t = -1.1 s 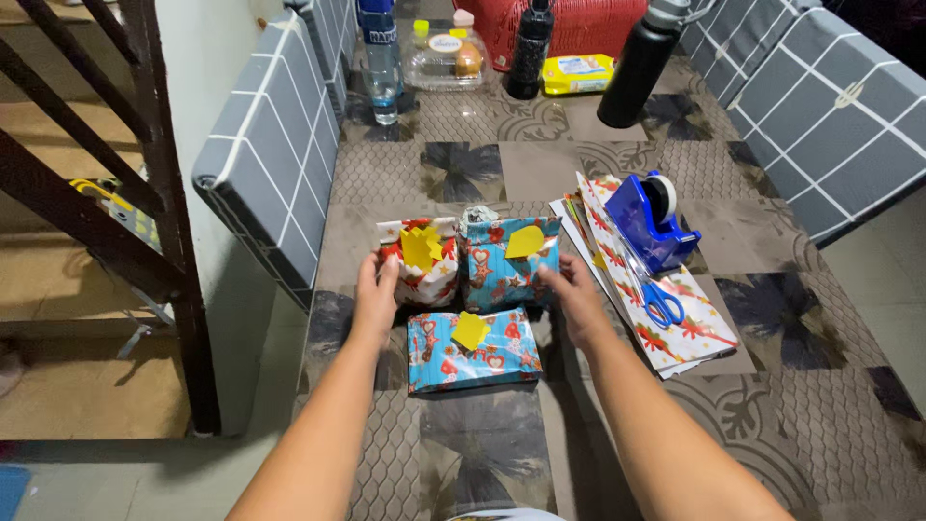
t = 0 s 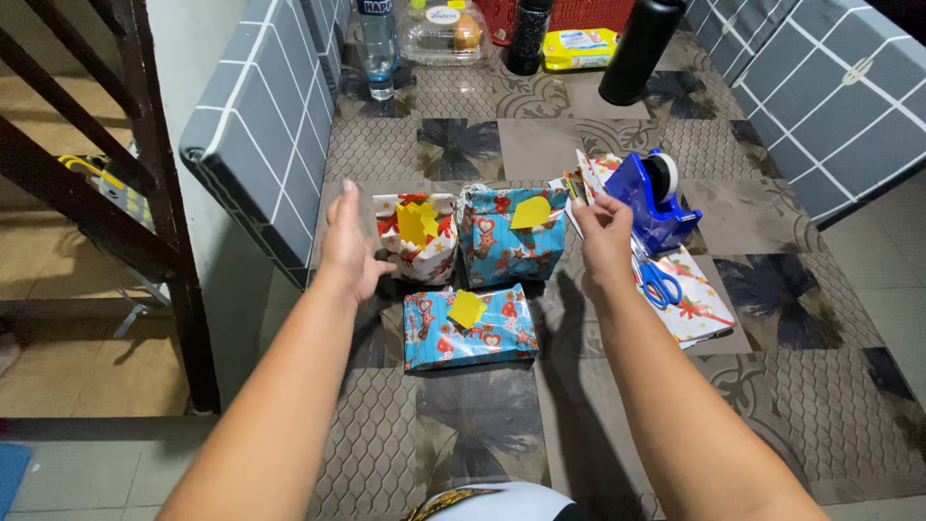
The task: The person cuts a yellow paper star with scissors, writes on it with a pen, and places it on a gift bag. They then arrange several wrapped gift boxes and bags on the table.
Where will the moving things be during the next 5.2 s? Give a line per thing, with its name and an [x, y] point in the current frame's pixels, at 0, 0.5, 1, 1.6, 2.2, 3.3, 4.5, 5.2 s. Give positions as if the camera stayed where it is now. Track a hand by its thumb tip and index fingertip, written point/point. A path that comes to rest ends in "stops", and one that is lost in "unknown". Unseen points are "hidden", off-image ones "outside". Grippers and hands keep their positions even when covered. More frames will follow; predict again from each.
left hand: [346, 185]/[348, 194] [338, 184]/[351, 177] [354, 194]/[368, 182] [371, 188]/[394, 198] [386, 185]/[399, 193] [438, 245]/[415, 203] [436, 301]/[434, 271] [444, 312]/[447, 298]
right hand: [578, 203]/[598, 199] [563, 212]/[571, 205] [531, 224]/[529, 221] [512, 220]/[514, 220] [502, 232]/[504, 232] [520, 229]/[536, 206] [504, 309]/[506, 280] [468, 337]/[487, 299]

